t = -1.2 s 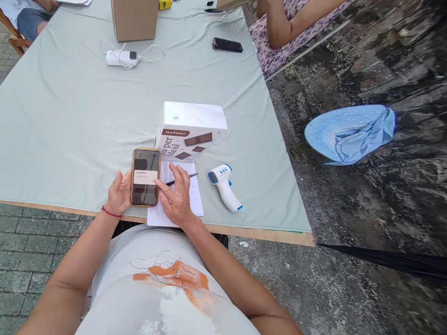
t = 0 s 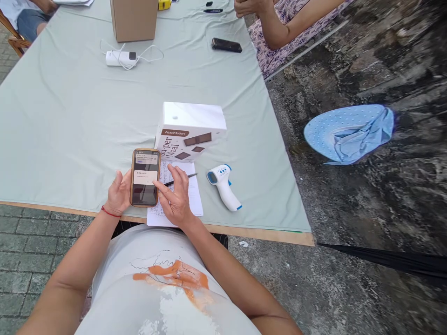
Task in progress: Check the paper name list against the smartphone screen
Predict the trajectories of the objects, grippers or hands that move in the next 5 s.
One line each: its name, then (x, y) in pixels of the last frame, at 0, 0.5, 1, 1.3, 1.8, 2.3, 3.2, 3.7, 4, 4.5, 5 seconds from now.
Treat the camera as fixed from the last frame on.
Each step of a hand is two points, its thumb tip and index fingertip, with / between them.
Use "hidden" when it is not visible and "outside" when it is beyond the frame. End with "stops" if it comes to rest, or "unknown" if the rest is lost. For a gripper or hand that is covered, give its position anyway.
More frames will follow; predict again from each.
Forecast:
right hand: (163, 192)/(150, 182) (162, 193)/(151, 182) (163, 193)/(151, 182) (163, 193)/(151, 181) (164, 193)/(152, 182) (164, 192)/(152, 182) (161, 176)/(152, 162) (159, 175)/(151, 160) (167, 181)/(158, 165) (163, 201)/(152, 191) (161, 202)/(150, 193)

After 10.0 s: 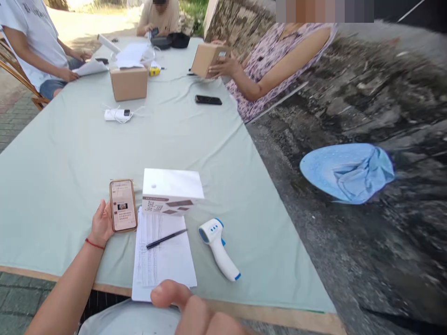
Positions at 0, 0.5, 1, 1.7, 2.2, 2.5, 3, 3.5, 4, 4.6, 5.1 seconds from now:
smartphone in tan case: (123, 205) (121, 205) (126, 204) (132, 211) stops
left hand: (106, 198)/(122, 192) (99, 200)/(120, 195) (105, 197)/(125, 194) (127, 218)/(133, 200) (126, 212)/(133, 198) (123, 206)/(130, 202) (121, 203)/(132, 199) stops

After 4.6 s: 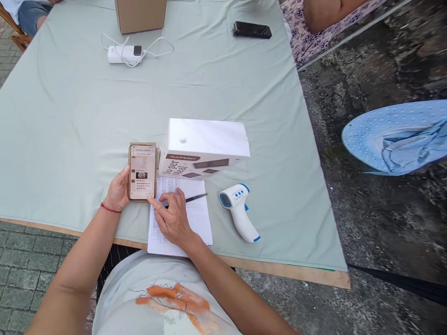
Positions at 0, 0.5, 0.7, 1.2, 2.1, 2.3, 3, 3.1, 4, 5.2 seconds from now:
right hand: (159, 208)/(147, 198) (159, 209)/(146, 197) (159, 209)/(146, 197) (160, 210)/(147, 198) (160, 211)/(147, 198) (161, 211)/(147, 198) (162, 211)/(148, 198) (162, 211)/(148, 198) (160, 198)/(148, 184) (161, 198)/(148, 184)

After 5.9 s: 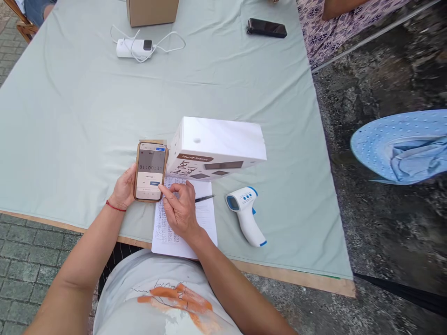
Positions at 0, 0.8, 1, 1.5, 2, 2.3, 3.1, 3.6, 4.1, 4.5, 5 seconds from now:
right hand: (168, 199)/(158, 183) (166, 199)/(156, 184) (167, 199)/(156, 184) (166, 197)/(155, 183) (166, 197)/(155, 183) (165, 197)/(155, 184) (166, 197)/(155, 183) (168, 198)/(156, 184) (165, 193)/(153, 181) (170, 188)/(160, 173) (167, 185)/(156, 174)

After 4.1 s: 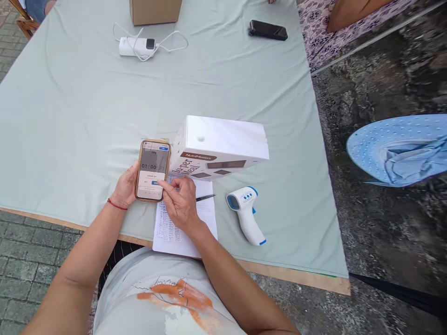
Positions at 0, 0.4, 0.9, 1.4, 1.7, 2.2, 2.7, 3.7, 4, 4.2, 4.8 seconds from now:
right hand: (167, 191)/(155, 179) (171, 186)/(162, 171) (168, 184)/(158, 172) (172, 187)/(162, 172) (172, 188)/(162, 175) (173, 189)/(163, 175) (172, 190)/(161, 178) (165, 193)/(153, 181) (166, 192)/(154, 178) (174, 194)/(164, 178) (174, 194)/(164, 179)

